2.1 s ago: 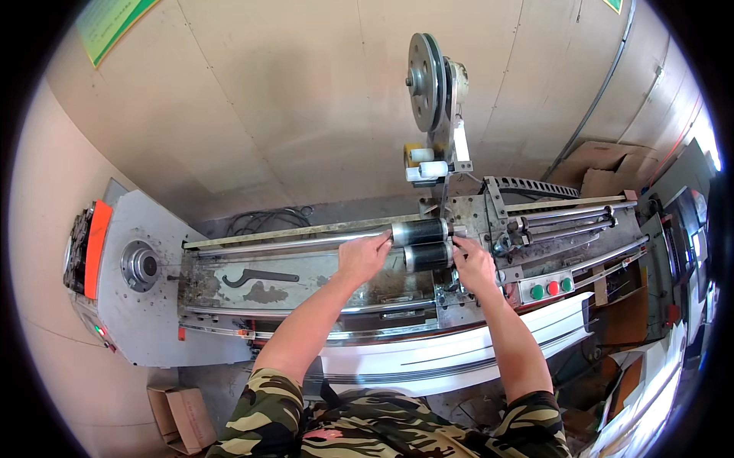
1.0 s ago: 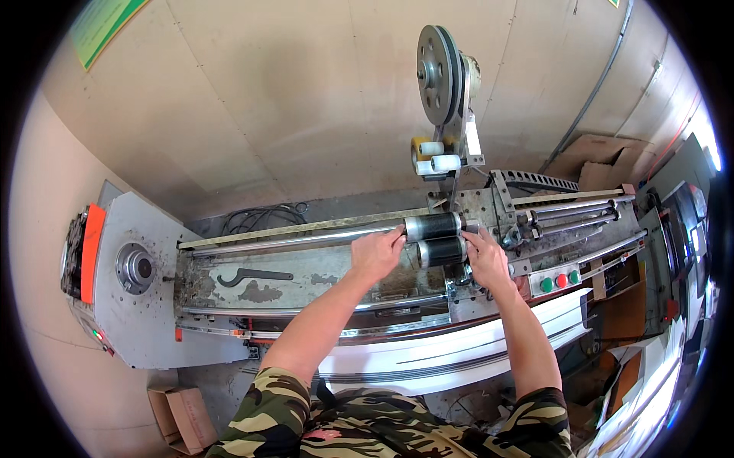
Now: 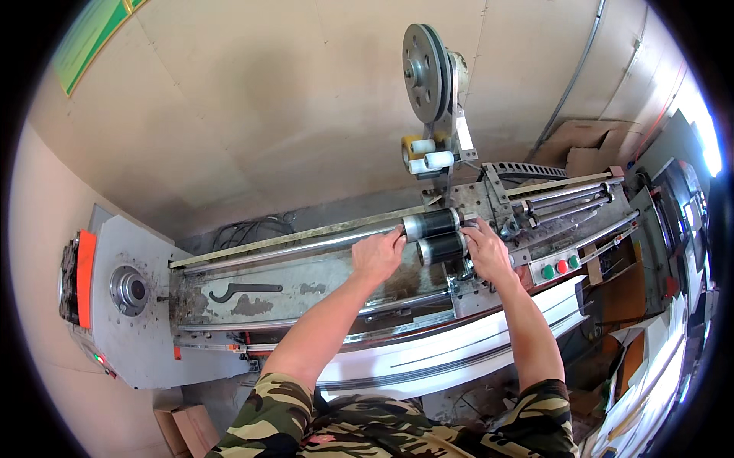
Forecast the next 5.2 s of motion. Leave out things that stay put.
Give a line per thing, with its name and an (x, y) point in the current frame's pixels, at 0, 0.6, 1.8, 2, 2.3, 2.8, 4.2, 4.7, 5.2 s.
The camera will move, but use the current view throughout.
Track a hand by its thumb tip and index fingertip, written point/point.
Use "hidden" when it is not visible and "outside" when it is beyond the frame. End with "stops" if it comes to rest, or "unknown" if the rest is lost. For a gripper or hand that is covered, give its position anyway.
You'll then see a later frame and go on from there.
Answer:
thin dark rod: (335, 258) (330, 250) (337, 290) (325, 330) (330, 361) (431, 370) hidden hidden hidden
thin dark rod: (499, 337) (499, 337) (499, 337) (499, 337) (499, 337) (499, 337) (515, 325) (549, 294) (543, 306)
left hand: (403, 240)/(401, 229) (406, 228)/(404, 219) (189, 305)/(189, 307) (186, 339)/(185, 339) (224, 375)/(224, 367) (300, 408)/(298, 401) (362, 366)/(364, 356) (416, 201)/(407, 190) (417, 213)/(417, 214)
right hand: (470, 240)/(463, 230) (472, 241)/(473, 232) (500, 261)/(500, 255) (505, 291)/(503, 280) (470, 329)/(470, 323) (548, 312)/(550, 306) (471, 340)/(470, 334) (490, 315)/(493, 315) (485, 327)/(487, 327)

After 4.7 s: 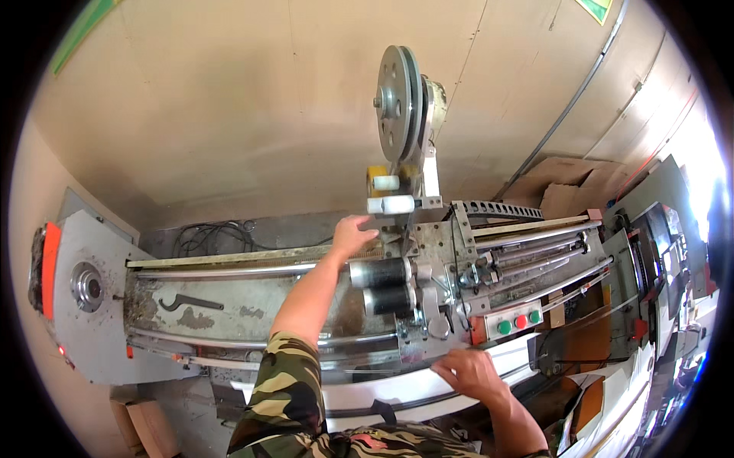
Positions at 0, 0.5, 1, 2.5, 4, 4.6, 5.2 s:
thin dark rod: (505, 350) (498, 364) (504, 350) (507, 282) (534, 341) (507, 291) (487, 277)
clear tape strip: hidden (384, 240) (358, 258) (420, 218) (383, 261) (332, 225) (377, 199)
left hand: (376, 234)/(370, 220) (377, 246)/(378, 246) (345, 286)/(351, 280) (433, 227)/(425, 233) (373, 311)/(371, 311) (302, 249)/(298, 239) (374, 189)/(365, 179)
right hand: (436, 369)/(440, 368) (430, 380)/(432, 379) (443, 384)/(444, 381) (442, 286)/(445, 284) (469, 370)/(474, 366) (462, 301)/(464, 297) (443, 278)/(447, 261)

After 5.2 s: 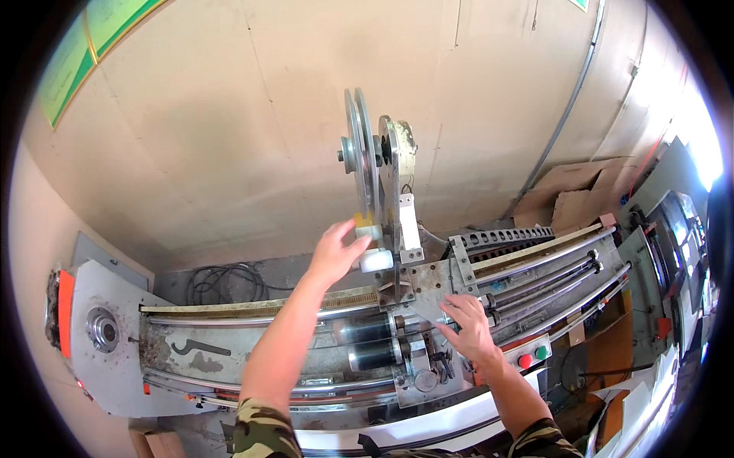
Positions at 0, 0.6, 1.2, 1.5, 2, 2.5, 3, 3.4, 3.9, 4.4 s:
thin dark rod: (493, 315) (470, 305) (519, 346) (542, 365) (469, 246) (459, 240) (441, 230) (444, 231) (451, 239) (523, 294)
clear tape strip: (367, 248) (382, 275) (389, 271) (394, 287) (378, 296) (380, 288) (390, 263) (400, 276) (387, 285) (358, 279)
left hand: (362, 240)/(354, 227) (389, 267)/(392, 266) (387, 265)/(389, 262) (398, 295)/(401, 292) (360, 278)/(359, 274) (371, 236)/(372, 232) (368, 205)/(367, 204) (369, 237)/(372, 236) (376, 259)/(379, 261) (344, 249)/(344, 255)
right hand: (440, 325)/(443, 308) (374, 308)/(372, 292) outside (483, 383)/(483, 373) (385, 234)/(385, 249) (394, 239)/(399, 248) (386, 238)/(389, 239) (386, 240)/(388, 238) (379, 239)/(384, 229) (464, 300)/(466, 289)

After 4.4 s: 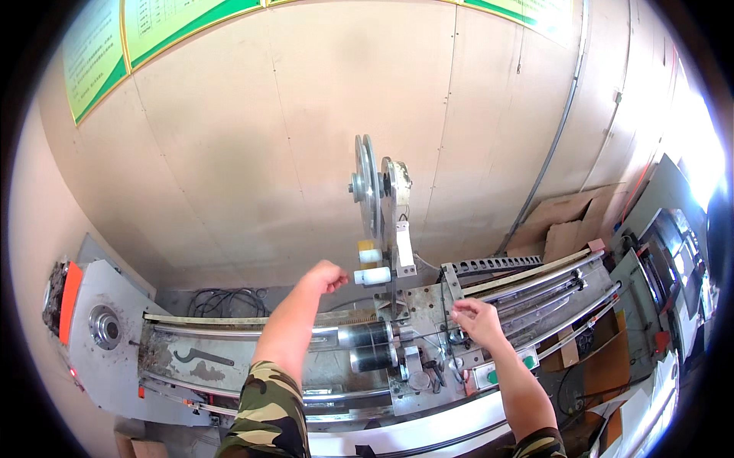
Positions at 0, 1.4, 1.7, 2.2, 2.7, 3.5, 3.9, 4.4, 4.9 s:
thin dark rod: (505, 307) (466, 324) (455, 343) (466, 354) (467, 327) (502, 337) (497, 341) (484, 321) (480, 326)
clear tape strip: (358, 300) (324, 288) (365, 286) (377, 268) (383, 293) (355, 276) (365, 270) (377, 302) (380, 281)
left hand: (346, 273)/(346, 278) (298, 237)/(292, 224) (346, 261)/(346, 240) (369, 264)/(374, 257) (379, 280)/(382, 282) (352, 270)/(348, 275) (365, 260)/(362, 264) (379, 305)/(378, 305) (367, 279)/(369, 276)
right hand: (451, 314)/(453, 305) (423, 350)/(423, 339) (418, 365)/(416, 352) (436, 374)/(434, 364) (441, 353)/(441, 339) (463, 352)/(466, 341) (455, 357)/(457, 347) (439, 335)/(441, 323) (440, 342)/(440, 335)

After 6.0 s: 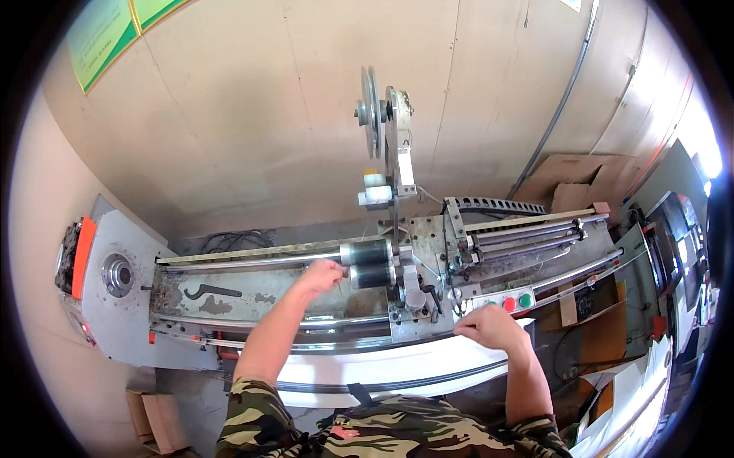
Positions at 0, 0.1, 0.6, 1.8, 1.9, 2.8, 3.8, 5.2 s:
thin dark rod: (516, 314) (514, 304) (497, 267) (480, 247) (483, 244) (477, 249) (483, 248) (472, 247)
clear tape strip: (358, 238) (365, 231) (382, 231) (372, 226) (371, 227) hidden hidden hidden
left hand: (346, 272)/(342, 280) (353, 263)/(350, 270) (392, 258)/(391, 264) (369, 262)/(364, 259) (368, 264)/(361, 259) (375, 278)/(380, 263) (380, 270)/(382, 261) (386, 262)/(387, 254)
right hand: (459, 330)/(458, 328) (454, 315)/(455, 314) (434, 278)/(436, 278) (413, 256)/(417, 248) (422, 251)/(426, 248) (435, 261)/(441, 251) (520, 306)/(526, 297) (463, 362)/(473, 350)

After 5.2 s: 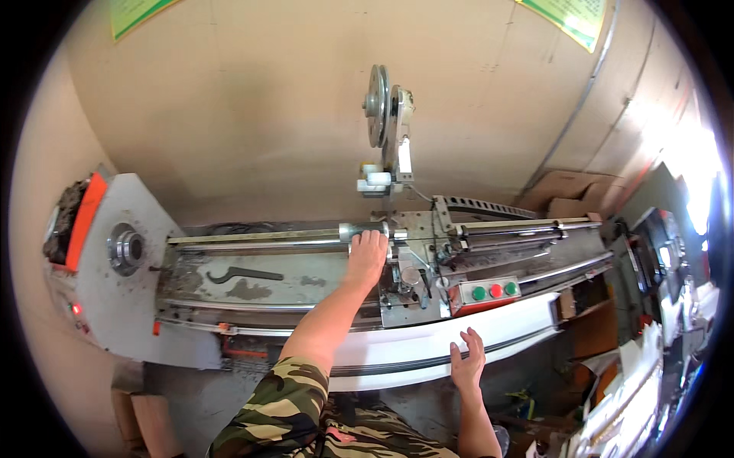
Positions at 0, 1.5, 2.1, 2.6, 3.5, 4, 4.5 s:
thin dark rod: (459, 237) (450, 223) (448, 215) (447, 216) (441, 218) stops
machine carriage with rollers and reel: (393, 246) (397, 224) (406, 217) (404, 220) stops
left hand: (379, 250)/(380, 243) (371, 238)/(380, 219) (388, 239)/(394, 216) (377, 150)/(374, 143) (374, 151)/(372, 149) stops
right hand: (454, 347)/(463, 335) (469, 300)/(468, 278) (402, 221)/(411, 210) (405, 224)/(413, 215) stops

